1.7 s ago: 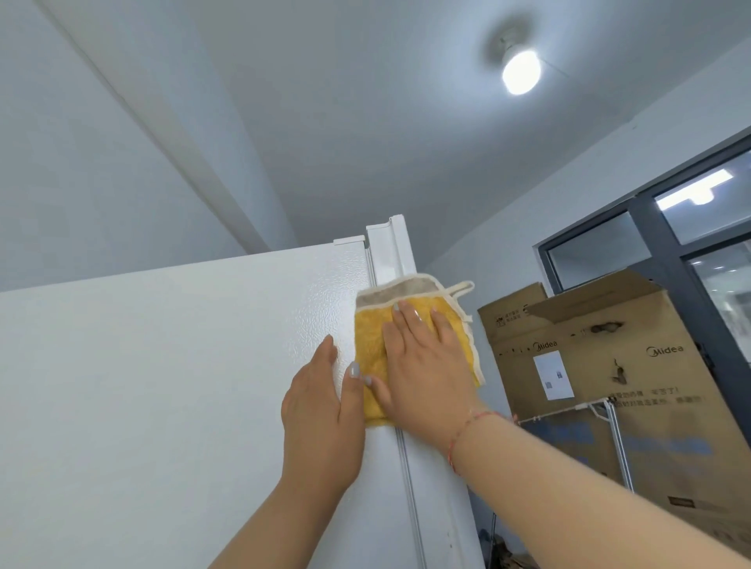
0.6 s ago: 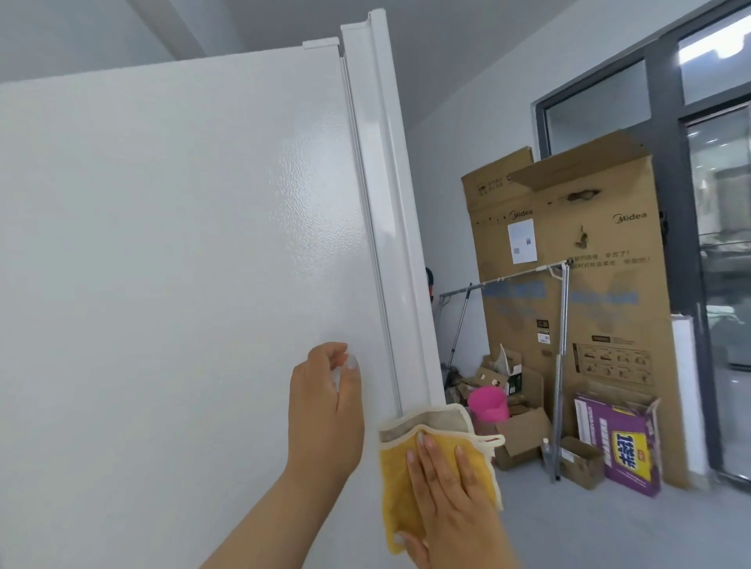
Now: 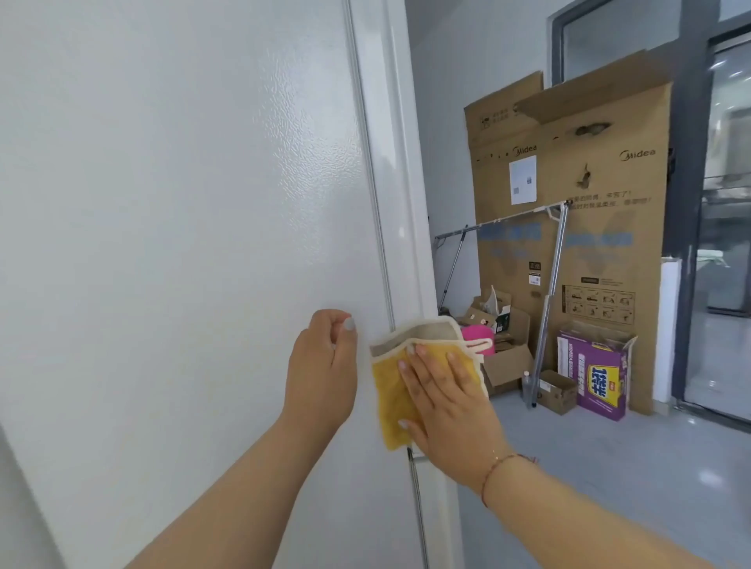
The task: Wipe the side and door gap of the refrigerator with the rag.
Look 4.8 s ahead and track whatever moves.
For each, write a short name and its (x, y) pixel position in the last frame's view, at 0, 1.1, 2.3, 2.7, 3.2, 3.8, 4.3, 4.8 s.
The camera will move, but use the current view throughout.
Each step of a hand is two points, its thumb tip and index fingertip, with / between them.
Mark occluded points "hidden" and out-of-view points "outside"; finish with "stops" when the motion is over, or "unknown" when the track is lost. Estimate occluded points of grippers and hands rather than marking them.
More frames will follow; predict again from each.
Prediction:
yellow rag with white trim: (425, 378) (434, 467) (439, 496) (450, 551) outside outside outside outside
left hand: (345, 318)/(353, 320) (373, 431)/(380, 429) (419, 507)/(412, 474) (421, 558)/(423, 526) outside outside outside outside
right hand: (404, 413)/(409, 357) (409, 498)/(422, 450) (437, 536)/(441, 475) outside/(443, 537) outside outside outside outside

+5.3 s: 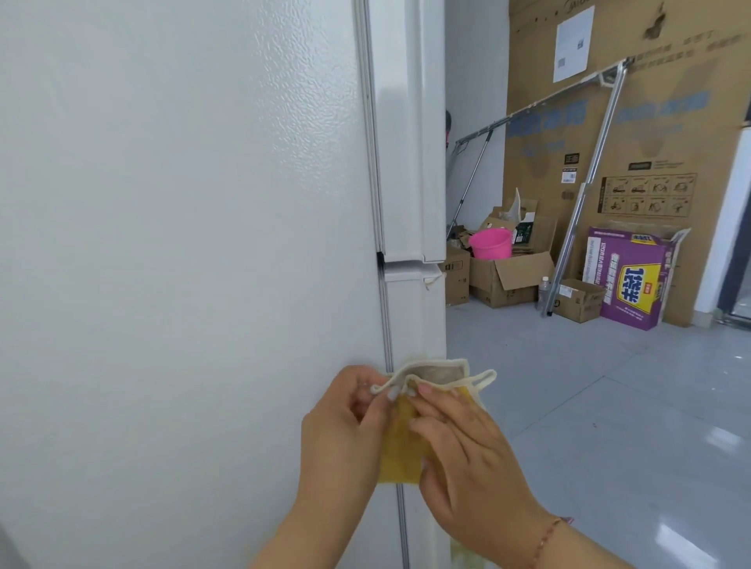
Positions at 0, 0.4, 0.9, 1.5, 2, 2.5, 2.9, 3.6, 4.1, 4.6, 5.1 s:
yellow rag with white trim: (417, 417) (422, 544) outside outside outside outside outside outside outside outside (418, 509)
left hand: (396, 387)/(393, 387) (421, 445)/(407, 464) (380, 551)/(380, 511) outside outside outside outside outside outside (418, 556)/(429, 553) (416, 484)/(427, 482)
right hand: (426, 447)/(407, 413) (420, 506)/(448, 493) (433, 543)/(453, 487) outside outside outside outside outside outside (415, 559)/(397, 543) (411, 491)/(388, 471)

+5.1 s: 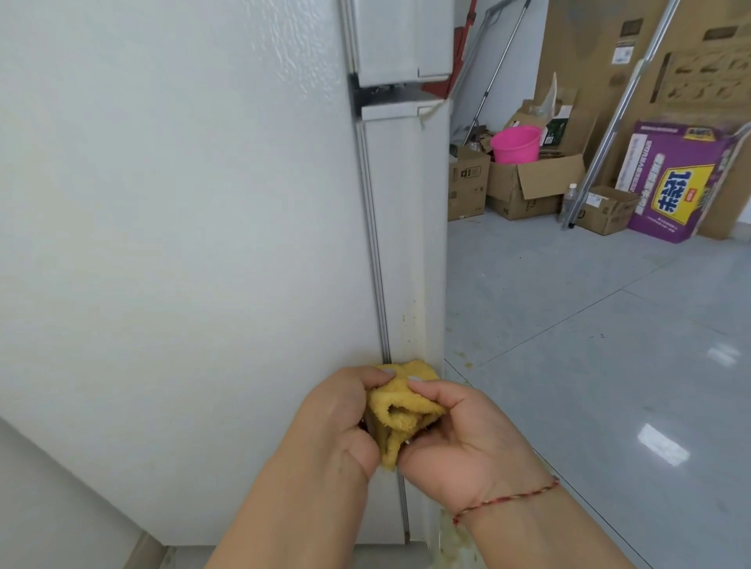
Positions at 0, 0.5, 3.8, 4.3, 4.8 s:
yellow rag with white trim: (402, 406) (396, 327) hidden hidden (382, 128)
left hand: (403, 381)/(415, 379) (389, 296)/(404, 291) unknown
right hand: (394, 388)/(370, 368) (395, 304)/(359, 281) unknown

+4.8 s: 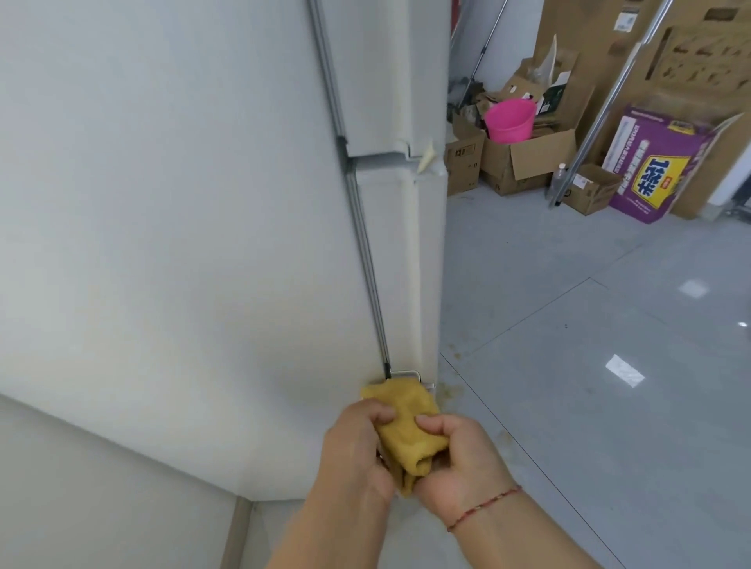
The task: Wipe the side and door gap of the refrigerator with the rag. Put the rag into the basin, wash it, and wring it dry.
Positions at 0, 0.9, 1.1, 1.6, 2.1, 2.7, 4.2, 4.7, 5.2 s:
yellow rag with white trim: (407, 428) outside outside outside outside outside outside outside outside
left hand: (391, 415)/(397, 405) outside outside outside outside outside outside unknown
right hand: (406, 429)/(390, 414) outside outside outside outside outside outside outside outside

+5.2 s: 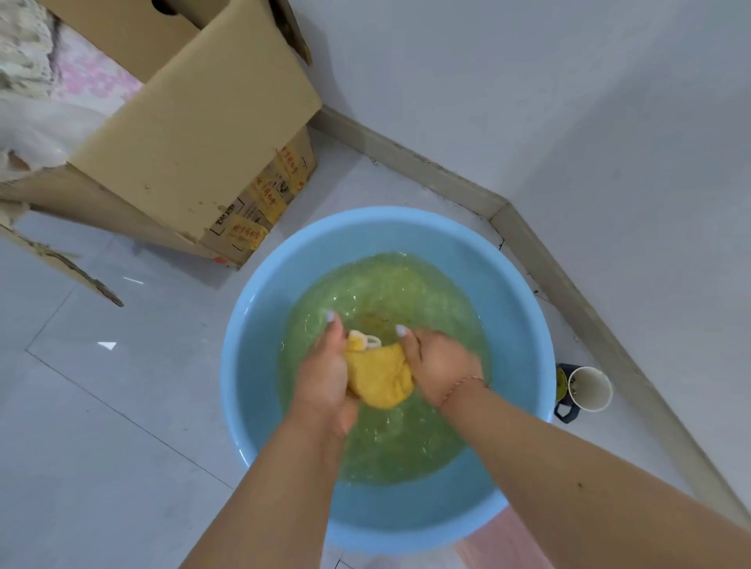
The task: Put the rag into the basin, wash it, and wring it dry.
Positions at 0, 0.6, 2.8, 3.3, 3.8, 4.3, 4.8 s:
yellow rag with white trim: (378, 372) (416, 330) (401, 356) (421, 380) (433, 395) (452, 372) hidden
left hand: (329, 312)/(364, 332) (418, 369)/(401, 347) unknown
right hand: (403, 322)/(412, 350) (441, 348)/(420, 317) unknown

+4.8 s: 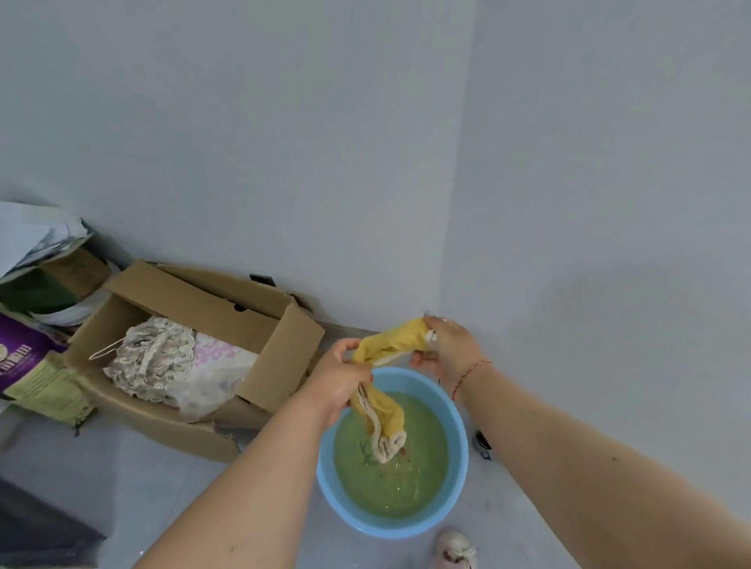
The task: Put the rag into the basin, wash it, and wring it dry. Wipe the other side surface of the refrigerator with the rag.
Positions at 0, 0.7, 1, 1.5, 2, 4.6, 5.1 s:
yellow rag with white trim: (381, 381) (483, 284) (532, 281) outside hidden hidden hidden
left hand: (369, 381)/(372, 349) (477, 228)/(483, 253) (517, 211)/(527, 229) outside unknown
right hand: (422, 315)/(417, 328) (501, 222)/(502, 242) (588, 228)/(584, 237) outside unknown

